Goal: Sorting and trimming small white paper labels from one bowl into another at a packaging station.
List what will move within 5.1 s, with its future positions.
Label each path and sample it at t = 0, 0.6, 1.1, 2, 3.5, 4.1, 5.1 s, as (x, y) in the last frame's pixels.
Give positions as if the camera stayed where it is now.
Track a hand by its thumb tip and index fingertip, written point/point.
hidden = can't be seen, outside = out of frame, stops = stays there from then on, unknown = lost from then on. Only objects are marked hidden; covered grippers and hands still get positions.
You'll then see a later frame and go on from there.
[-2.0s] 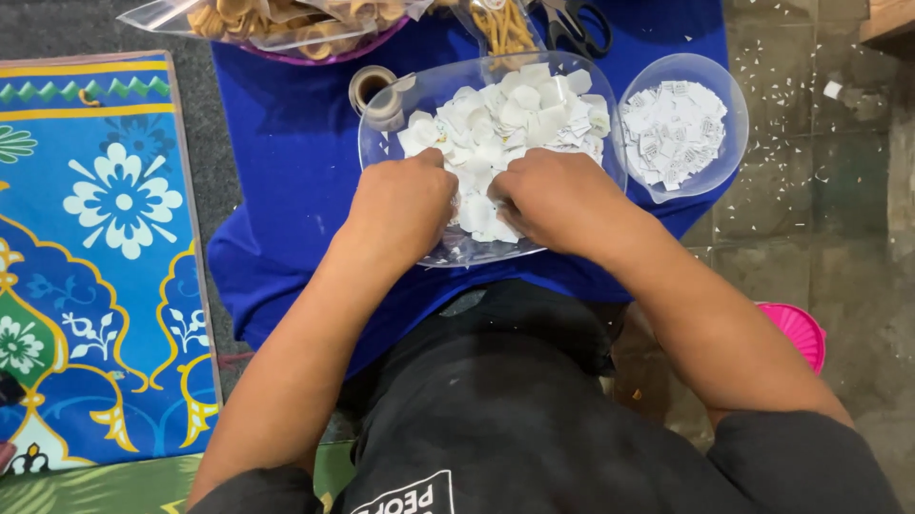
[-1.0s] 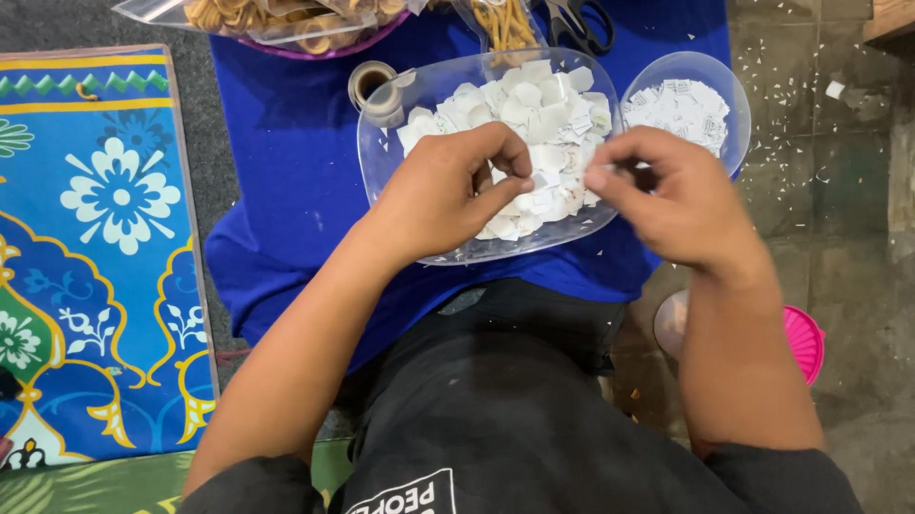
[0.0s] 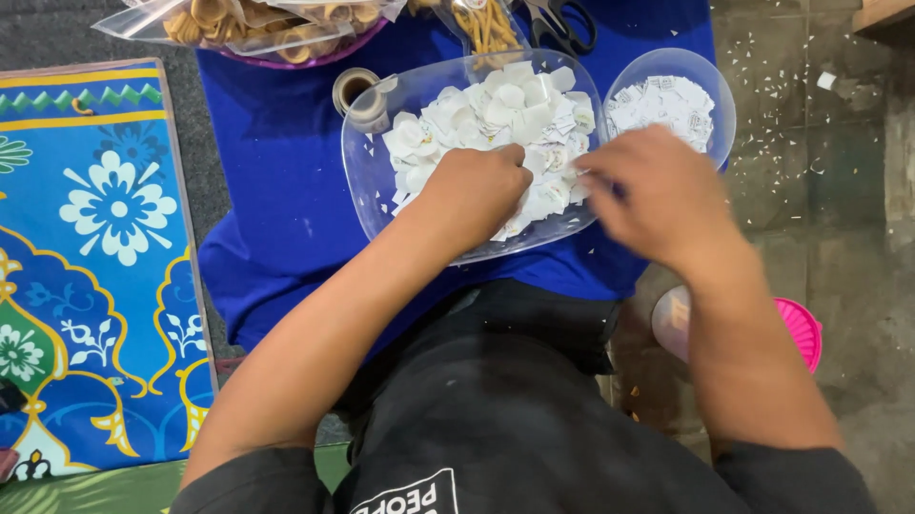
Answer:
left hand: (487, 191)/(494, 203) (489, 197)/(487, 181) (477, 198)/(456, 170) (481, 188)/(480, 170) (473, 168)/(473, 163) (470, 168)/(471, 160) (451, 198)/(457, 172)
right hand: (587, 183)/(577, 166) (551, 182)/(554, 170) (533, 192)/(530, 164) (521, 195)/(521, 172) (668, 125)/(664, 116) (723, 141)/(715, 96) (531, 186)/(531, 173)

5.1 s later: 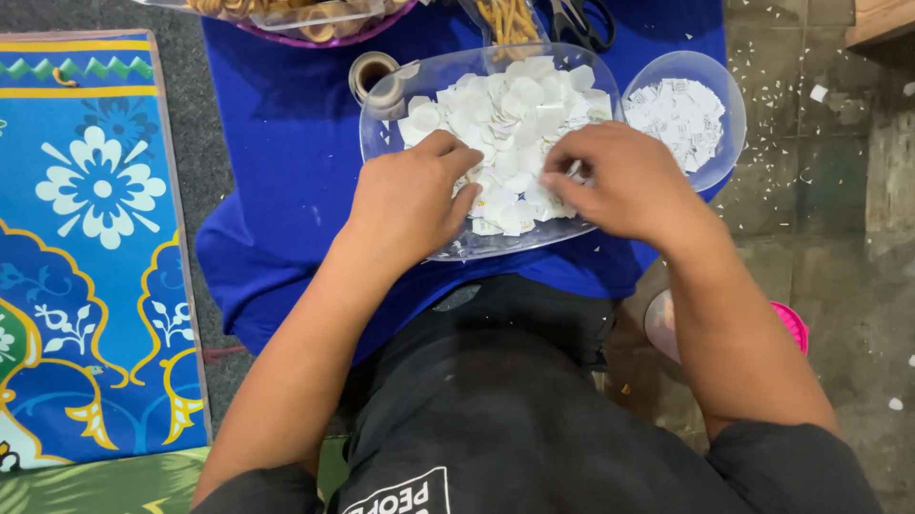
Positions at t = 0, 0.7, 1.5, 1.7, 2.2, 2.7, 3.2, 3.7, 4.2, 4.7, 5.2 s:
small white paper label: hidden (570, 172) (554, 170) (549, 167) (551, 167) (557, 176) hidden hidden hidden hidden hidden
left hand: (469, 189)/(475, 163) (557, 187)/(559, 171) (525, 171)/(527, 168) (530, 179)/(535, 174) (522, 168)/(529, 161) (517, 177)/(550, 158) (547, 205)/(555, 183) (511, 219)/(500, 208) (503, 208)/(480, 203) (506, 201)/(495, 187) (494, 179)/(494, 167)
right hand: (549, 180)/(548, 167) (583, 173)/(586, 152) (568, 167)/(569, 160) (559, 169)/(567, 161) (553, 169)/(555, 154) (558, 183)/(552, 175) (696, 142)/(711, 119) (594, 169)/(570, 171) (567, 158)/(541, 139) (537, 186)/(551, 151) (556, 169)/(557, 159)

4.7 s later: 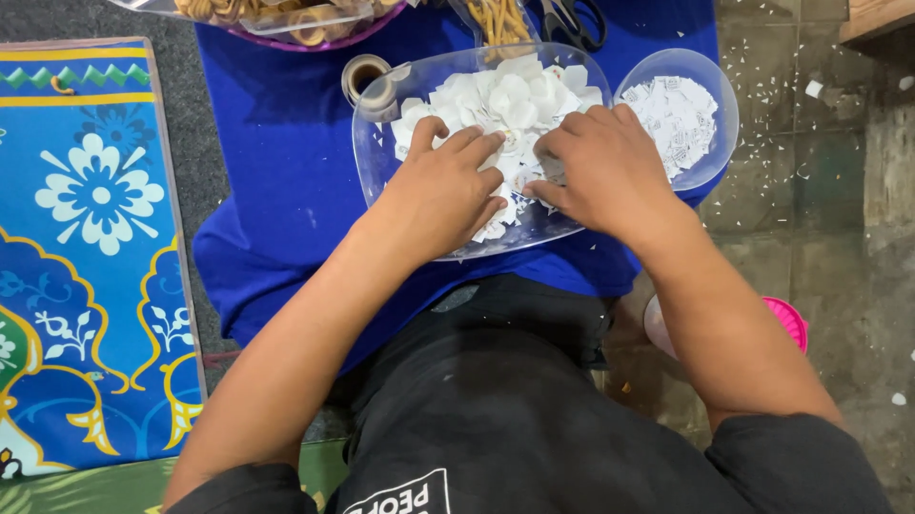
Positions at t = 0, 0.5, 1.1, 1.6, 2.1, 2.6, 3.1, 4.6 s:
left hand: (500, 201)/(489, 187) (487, 179)/(488, 167) (493, 173)/(491, 142) (487, 176)/(497, 150) (480, 157)/(481, 148) (490, 169)/(507, 146) (488, 168)/(496, 157) (489, 177)/(499, 161)
right hand: (531, 185)/(545, 151) (550, 168)/(551, 158) (520, 170)/(514, 169) (519, 170)/(520, 167) (528, 164)/(526, 163) (524, 169)/(519, 161) (515, 166)/(511, 156) (513, 168)/(519, 163)

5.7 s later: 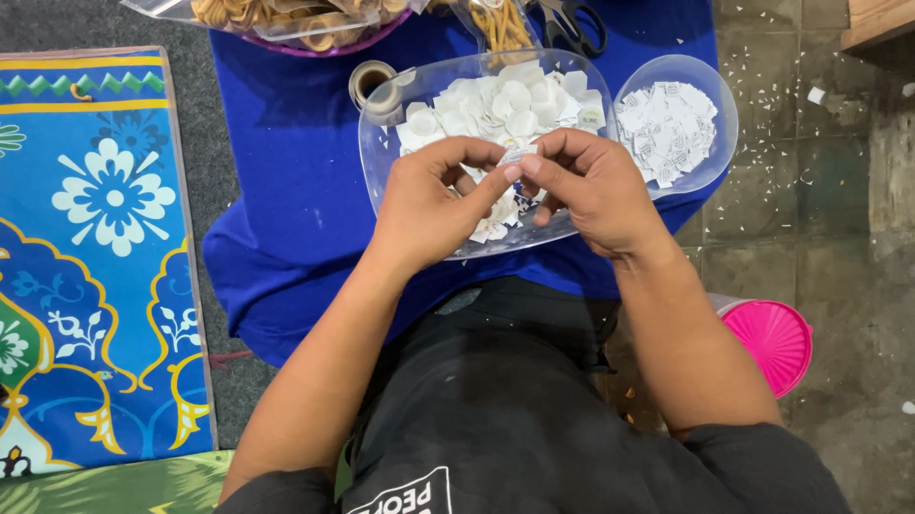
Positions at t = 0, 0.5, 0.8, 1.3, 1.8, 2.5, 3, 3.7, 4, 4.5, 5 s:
small white paper label: (516, 157) (498, 155) (521, 167) hidden hidden hidden hidden hidden hidden hidden hidden
small white paper label: hidden hidden hidden hidden hidden hidden hidden hidden hidden (531, 146) (513, 149)
left hand: (507, 170)/(504, 152) (488, 158)/(495, 162) (515, 172)/(518, 166) (542, 163)/(545, 152) (527, 180)/(516, 167) (501, 175)/(483, 157) (489, 175)/(474, 159) (491, 175)/(477, 161) (495, 179)/(485, 154) (513, 166)/(514, 140) (498, 159)/(501, 147)
right hand: (523, 156)/(524, 163) (544, 145)/(529, 142) (530, 165)/(524, 155) (702, 134)/(701, 110) (583, 160)/(584, 133) (571, 134)/(548, 98) (578, 154)/(565, 148) (545, 165)/(543, 139) (546, 143)/(554, 145) (548, 153)/(542, 149) (532, 156)/(526, 145)

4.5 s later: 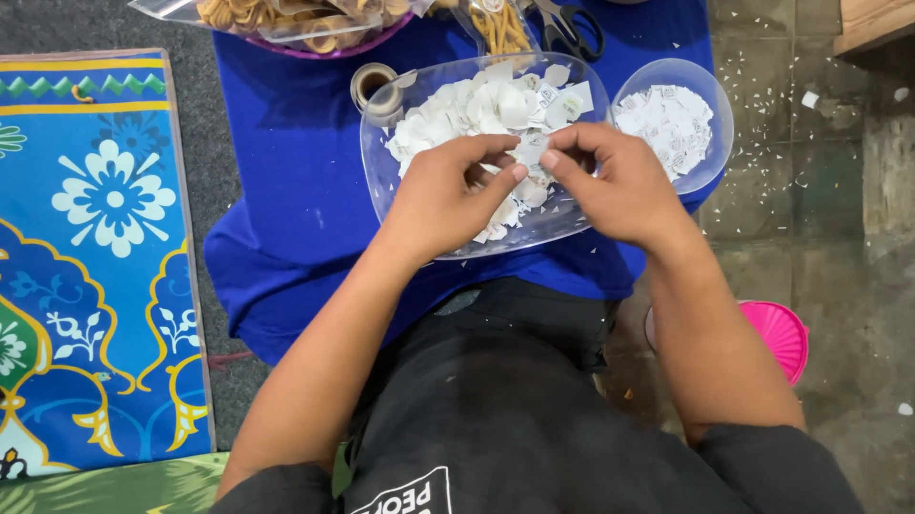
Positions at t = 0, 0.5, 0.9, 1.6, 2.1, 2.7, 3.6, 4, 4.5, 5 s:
small white paper label: (530, 148) (512, 151) (517, 147) (534, 148) (529, 150) (525, 155) (520, 164) (523, 168) (540, 156) (549, 151)
left hand: (513, 168)/(514, 143) (498, 162)/(501, 149) (502, 158)/(504, 152) (483, 154)/(499, 144) (490, 165)/(513, 154) (496, 173)/(506, 149) (491, 177)/(500, 152) (486, 172)/(501, 157) (512, 187)/(514, 180) (496, 176)/(503, 176)
right hand: (547, 155)/(541, 152) (532, 158)/(525, 148) (524, 168)/(532, 148) (536, 158)/(536, 162) (531, 162)/(532, 168) (523, 168)/(526, 168) (518, 174)/(518, 170) (530, 173)/(530, 171) (544, 158)/(543, 161) (552, 156)/(551, 159)

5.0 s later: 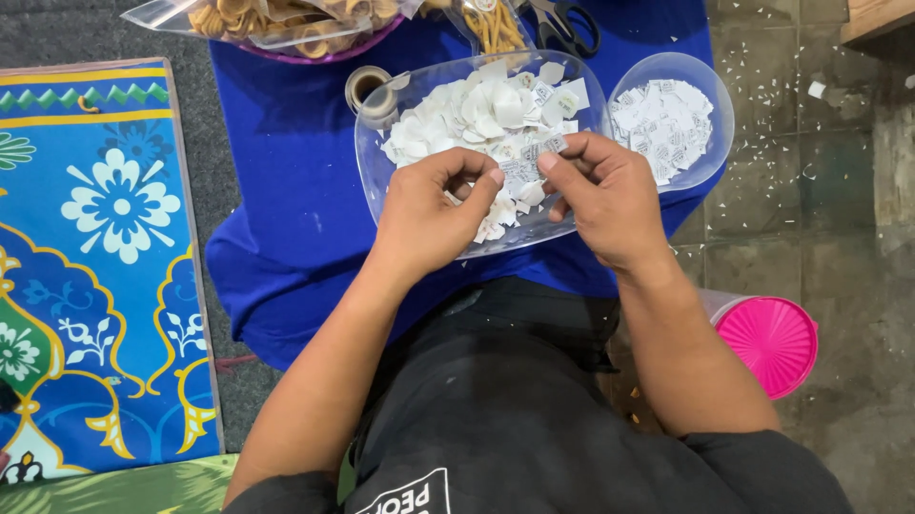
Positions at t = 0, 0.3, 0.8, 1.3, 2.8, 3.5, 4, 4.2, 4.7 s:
small white paper label: hidden hidden hidden hidden hidden (503, 157) (523, 148) (557, 126) hidden
left hand: (489, 176)/(496, 177) (500, 182)/(511, 177) (455, 159)/(458, 159) (461, 156)/(464, 157) (458, 164)/(464, 162) (494, 170)/(494, 153) (483, 156)/(488, 157) (480, 151)/(486, 156) (500, 158)/(500, 171)
right hand: (545, 155)/(546, 158) (540, 161)/(543, 155) (692, 128)/(695, 125) (551, 89)/(553, 89) (558, 173)/(554, 150) (510, 169)/(513, 151) (519, 153)/(515, 136) (555, 138)/(558, 119) (644, 127)/(639, 115)

